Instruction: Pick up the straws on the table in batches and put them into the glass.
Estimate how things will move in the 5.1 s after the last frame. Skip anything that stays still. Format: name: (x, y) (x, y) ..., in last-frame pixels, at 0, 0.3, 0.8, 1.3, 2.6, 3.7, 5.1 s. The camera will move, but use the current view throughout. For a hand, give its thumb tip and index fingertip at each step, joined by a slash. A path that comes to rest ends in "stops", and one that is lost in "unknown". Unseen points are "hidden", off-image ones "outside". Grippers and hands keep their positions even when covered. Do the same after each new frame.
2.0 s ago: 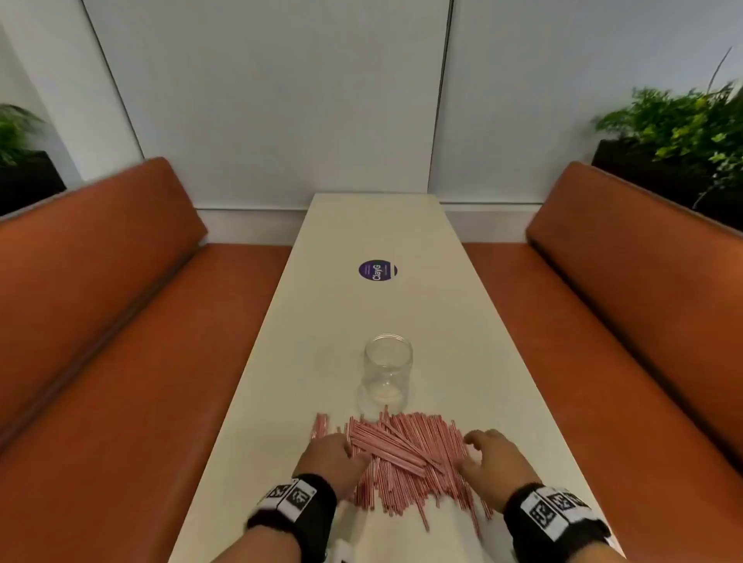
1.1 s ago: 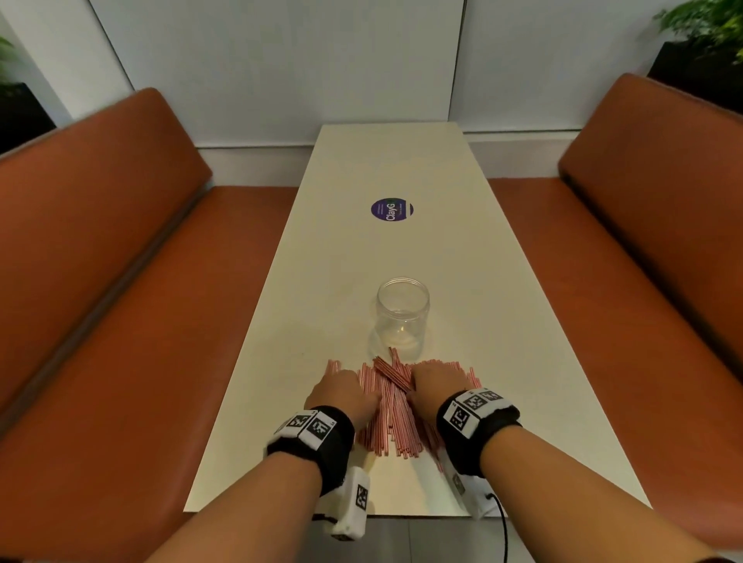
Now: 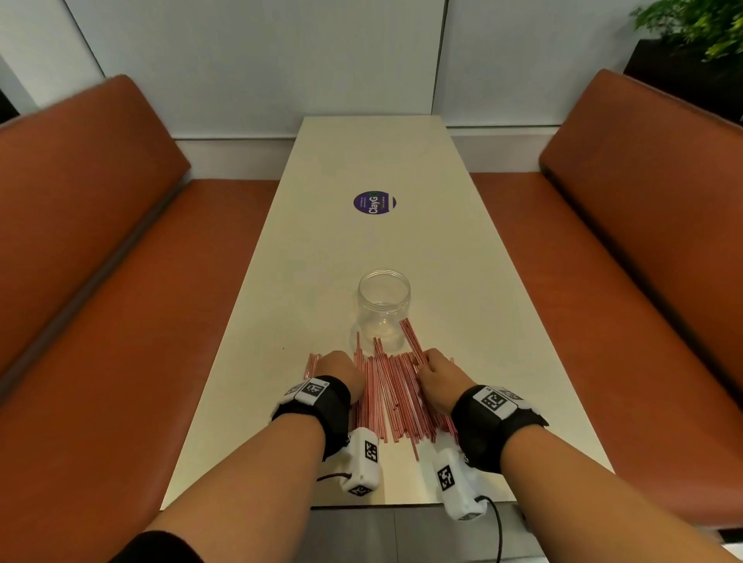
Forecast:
bunch of red striped straws: hidden (341, 360) (332, 281) (377, 261) (374, 295) hidden hidden
bunch of red striped straws: (420, 358) (424, 343) (433, 317) (444, 309) (393, 243) hidden hidden
left hand: (357, 372)/(354, 386) (345, 353)/(349, 362) (335, 269)/(338, 263) (385, 252)/(392, 257) (390, 313)/(369, 270) (384, 317)/(350, 270) (374, 363)/(355, 373)
right hand: (420, 361)/(414, 367) (416, 343)/(416, 359) (425, 318)/(418, 333) (437, 311)/(433, 330) (383, 250)/(375, 253) (408, 249)/(407, 243) (431, 372)/(437, 370)

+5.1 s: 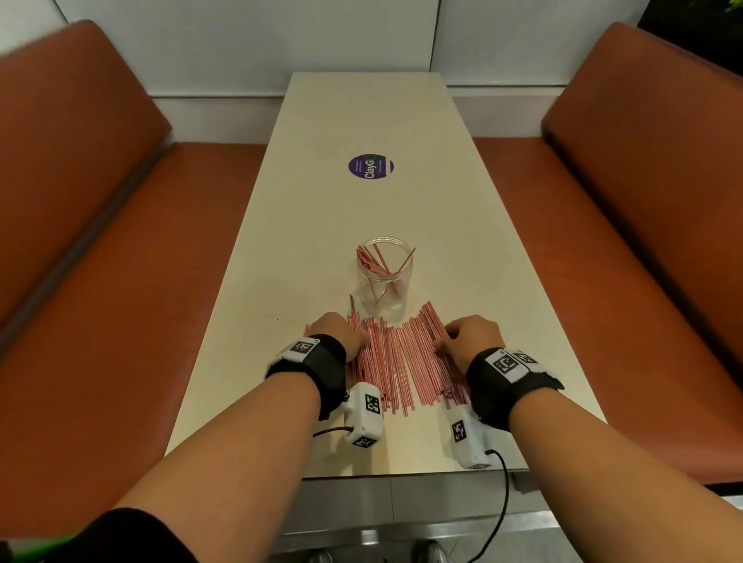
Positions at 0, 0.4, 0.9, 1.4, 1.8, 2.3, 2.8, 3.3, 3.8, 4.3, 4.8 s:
bunch of red striped straws: (356, 334) (338, 319) (333, 230) (381, 211) (394, 260) hidden hidden hidden hidden hidden hidden
bunch of red striped straws: (442, 339) (444, 313) (450, 271) (458, 264) (461, 263) (467, 246) (426, 191) (406, 218) (398, 241) (397, 251) hidden
left hand: (374, 334)/(353, 344) (343, 307)/(347, 322) (325, 205)/(334, 209) (388, 189)/(399, 192) (393, 222)/(401, 216) (385, 279)/(344, 227) (398, 287)/(372, 244) stops
right hand: (433, 342)/(439, 341) (440, 313)/(442, 321) (439, 256)/(433, 268) (446, 245)/(443, 269) (448, 244)/(447, 269) (452, 236)/(449, 246) (421, 174)/(416, 193) (398, 199)/(390, 215) (380, 215)/(382, 221) (399, 198)/(390, 208) (398, 224)/(396, 213)

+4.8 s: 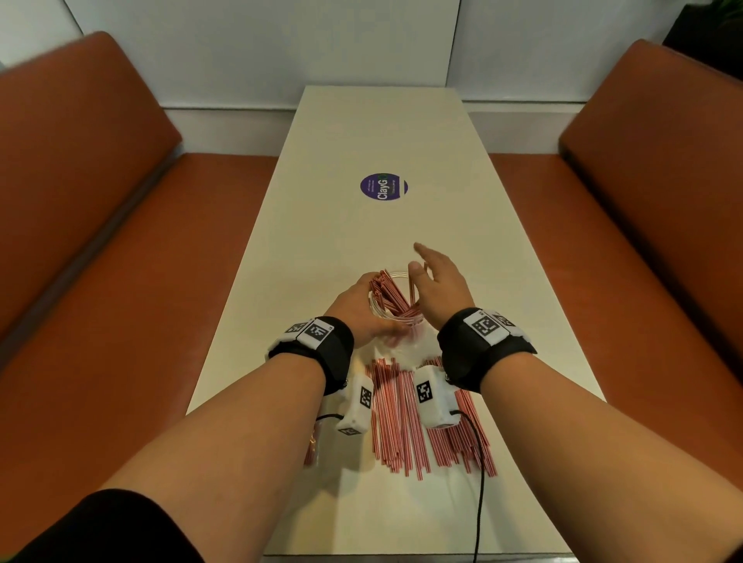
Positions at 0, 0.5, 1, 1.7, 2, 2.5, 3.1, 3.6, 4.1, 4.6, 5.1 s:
bunch of red striped straws: hidden hidden hidden (375, 391) (348, 352) (368, 251) (414, 283) hidden hidden hidden hidden
bunch of red striped straws: hidden hidden hidden (452, 390) (464, 358) (473, 314) (478, 313) (475, 311) (494, 269) (406, 256) (391, 296)
left hand: (410, 328)/(386, 278) (394, 331)/(355, 299) (421, 409)/(382, 393) (379, 382)/(370, 390) (346, 348)/(356, 344) (375, 234)/(380, 240) (426, 277)/(434, 273) (420, 277)/(432, 267) (412, 342)/(375, 284) (411, 333)/(389, 285) (408, 336)/(385, 287)
right hand: (416, 260)/(412, 246) (442, 276)/(449, 271) (429, 412)/(466, 400) (458, 395)/(460, 403) (466, 380)/(466, 375) (465, 309)/(464, 315) (470, 313)/(465, 319) (466, 307)/(459, 310) (476, 254)/(469, 276) (391, 252)/(383, 262) (383, 260)/(380, 266)

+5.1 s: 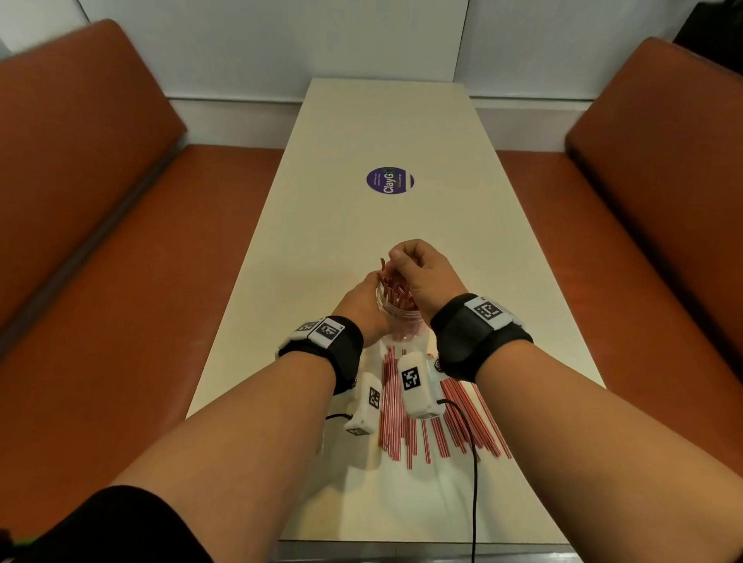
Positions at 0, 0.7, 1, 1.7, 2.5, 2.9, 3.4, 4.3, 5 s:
bunch of red striped straws: hidden hidden hidden (384, 390) (346, 267) (394, 247) (402, 282) hidden hidden
bunch of red striped straws: hidden hidden hidden (453, 392) (488, 315) (486, 311) (481, 307) (494, 301) (414, 242)
left hand: (414, 328)/(391, 280) (403, 339)/(363, 317) (433, 400)/(386, 393) (388, 385)/(372, 379) (352, 270)/(354, 255) (395, 245)/(407, 243) (414, 265)/(418, 261) (375, 280)/(353, 236) (417, 320)/(398, 271)
right hand: (391, 251)/(388, 258) (466, 299)/(478, 297) (422, 403)/(474, 387) (444, 397)/(455, 394) (483, 311)/(480, 314) (479, 309)/(473, 315) (473, 306)/(466, 308) (478, 295)/(472, 302) (400, 239)/(387, 242)

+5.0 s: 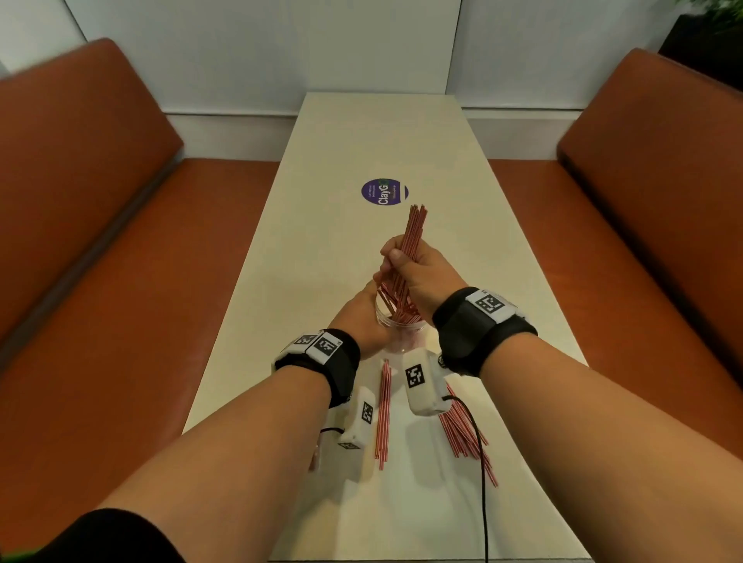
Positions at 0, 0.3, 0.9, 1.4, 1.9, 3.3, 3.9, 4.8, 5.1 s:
small bunch of red striped straws: (383, 414) (383, 414) (383, 414) (383, 414) (377, 403) (368, 259) (406, 302) hidden hidden
bunch of red striped straws: (457, 423) (457, 423) (457, 423) (457, 423) (445, 407) (494, 351) (491, 341) (445, 234) (408, 262)
left hand: (413, 332)/(393, 283) (417, 335)/(391, 289) (414, 339)/(375, 280) (400, 409)/(372, 402) (365, 382)/(359, 387) (365, 247)/(380, 250) (400, 288)/(411, 280) (422, 324)/(393, 278) (417, 324)/(389, 271)
right hand: (393, 252)/(381, 256) (386, 257)/(375, 258) (408, 248)/(407, 243) (428, 414)/(467, 388) (450, 401)/(451, 399) (474, 327)/(473, 339) (466, 321)/(467, 337) (426, 217)/(417, 226) (393, 251)/(385, 255)

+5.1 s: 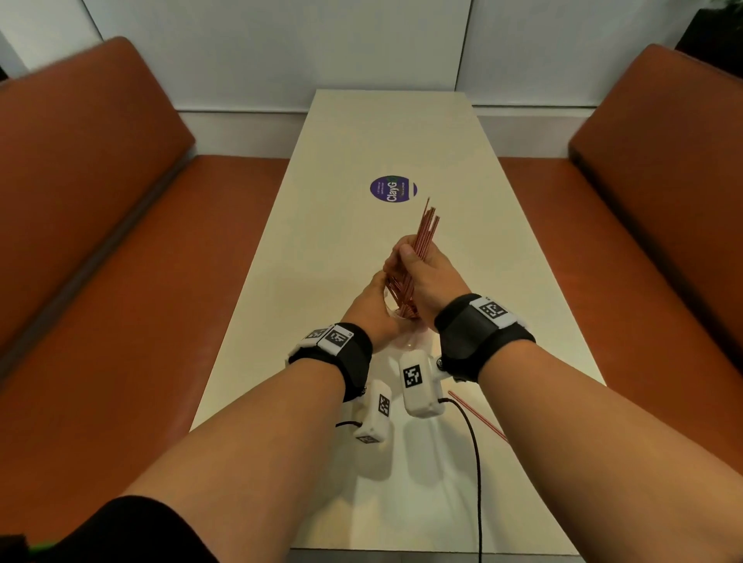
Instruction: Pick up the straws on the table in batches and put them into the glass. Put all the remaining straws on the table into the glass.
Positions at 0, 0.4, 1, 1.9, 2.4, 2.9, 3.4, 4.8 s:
single red striped straw: (481, 418) (481, 418) (481, 418) (462, 218) (405, 297) hidden hidden hidden
plastic-wrapped packet of red straws: hidden hidden hidden hidden hidden (320, 408) (337, 383) (413, 332)
left hand: (424, 319)/(397, 267) (424, 322)/(397, 274) (435, 322)/(396, 272) (426, 323)/(394, 273) (427, 321)/(396, 274) (346, 385)/(311, 382) (345, 374)/(328, 389) (414, 278)/(430, 283)
right hand: (401, 247)/(393, 251) (408, 238)/(402, 239) (465, 372)/(476, 360) (486, 201)/(480, 195) (405, 276)/(404, 271) (418, 279)/(420, 260) (424, 311)/(433, 324) (385, 329)/(398, 364)

